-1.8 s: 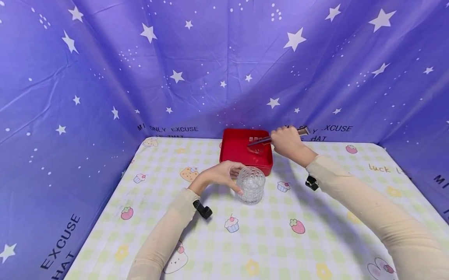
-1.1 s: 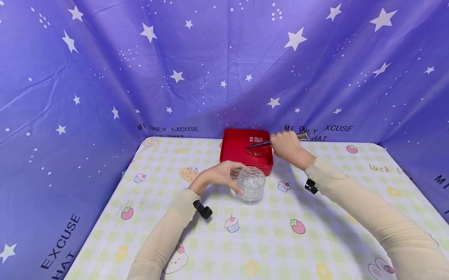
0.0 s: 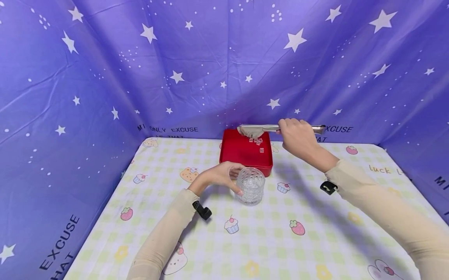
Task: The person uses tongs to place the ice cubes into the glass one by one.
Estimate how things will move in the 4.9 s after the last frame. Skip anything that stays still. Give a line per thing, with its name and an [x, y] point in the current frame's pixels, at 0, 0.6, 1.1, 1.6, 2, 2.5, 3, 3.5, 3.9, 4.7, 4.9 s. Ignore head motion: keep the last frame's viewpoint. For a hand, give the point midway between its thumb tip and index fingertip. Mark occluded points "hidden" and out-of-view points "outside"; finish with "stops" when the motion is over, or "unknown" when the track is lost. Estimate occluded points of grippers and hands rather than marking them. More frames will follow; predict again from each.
metal tongs: [275, 128] [280, 137] [279, 149] [279, 153] [278, 155] [278, 149] [277, 138] [273, 131] [267, 130] [263, 131] [263, 133]
clear ice cube: [251, 139] [252, 152] [253, 165] [253, 170] hidden hidden hidden hidden hidden hidden hidden
right hand: [288, 129] [294, 137] [291, 148] [290, 151] [290, 152] [289, 146] [290, 135] [288, 133] [280, 128] [276, 128] [275, 130]

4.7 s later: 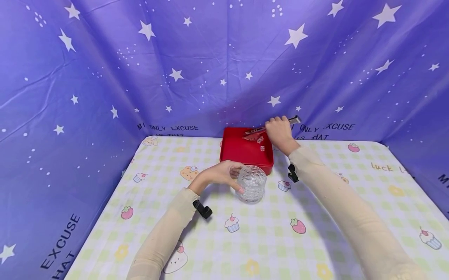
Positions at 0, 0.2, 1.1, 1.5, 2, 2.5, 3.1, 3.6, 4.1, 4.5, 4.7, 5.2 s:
metal tongs: [264, 129] [264, 131] [265, 132] [266, 131] [271, 123] [278, 119] [282, 132] [279, 150] [276, 155] [277, 152] [277, 142] [273, 131]
clear ice cube: [251, 138] [251, 138] [250, 142] [249, 141] [248, 129] [250, 126] [251, 145] [253, 164] hidden hidden hidden hidden
right hand: [276, 126] [276, 128] [278, 134] [279, 131] [284, 124] [292, 120] [296, 132] [292, 148] [290, 153] [290, 150] [292, 139] [289, 132]

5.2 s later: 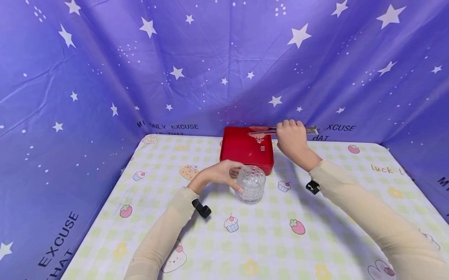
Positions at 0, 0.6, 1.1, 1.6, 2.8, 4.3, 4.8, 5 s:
metal tongs: [274, 131] [269, 131] [269, 132] [268, 131] [267, 133] [264, 135] [261, 134] [261, 134]
right hand: [290, 132] [285, 130] [283, 132] [283, 131] [282, 133] [277, 138] [275, 137] [274, 137]

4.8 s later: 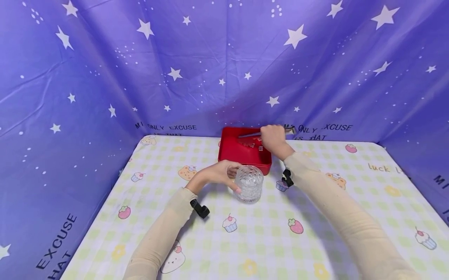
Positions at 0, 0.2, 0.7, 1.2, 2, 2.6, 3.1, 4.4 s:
metal tongs: [259, 134] [259, 134] [256, 134] [258, 134] [275, 120] [282, 122] [280, 132] [269, 157]
clear ice cube: [246, 144] [245, 144] [246, 144] [246, 144] [253, 128] [255, 133] [256, 148] [253, 172]
right hand: [273, 137] [272, 137] [268, 137] [270, 137] [286, 121] [293, 124] [292, 132] [279, 158]

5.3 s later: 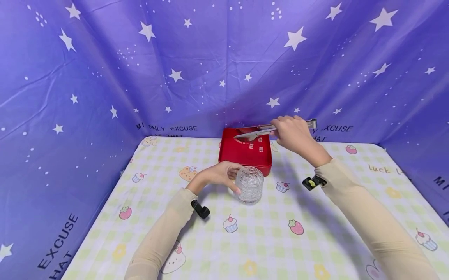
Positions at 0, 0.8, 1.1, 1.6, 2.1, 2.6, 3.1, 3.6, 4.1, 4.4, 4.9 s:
metal tongs: [269, 129] [265, 131] [264, 132] [263, 134] [265, 136] [265, 136] [264, 136] [266, 132] [271, 124] [273, 122] [278, 122]
clear ice cube: [251, 146] [251, 146] [251, 146] [251, 146] [251, 146] [251, 146] [251, 147] [248, 143] [247, 128] [248, 124] [251, 123]
right hand: [279, 130] [275, 131] [274, 133] [275, 135] [276, 136] [277, 136] [277, 138] [280, 136] [283, 126] [286, 122] [290, 124]

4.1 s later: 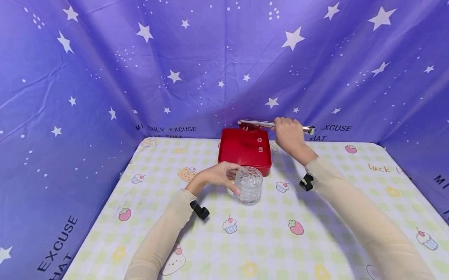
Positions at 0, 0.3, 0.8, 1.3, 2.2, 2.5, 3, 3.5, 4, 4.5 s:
metal tongs: [270, 124] [272, 122] [277, 122] [279, 125] [273, 145] [271, 153] [273, 156] stops
right hand: [282, 126] [284, 122] [289, 124] [292, 127] [286, 148] [285, 154] [287, 157] stops

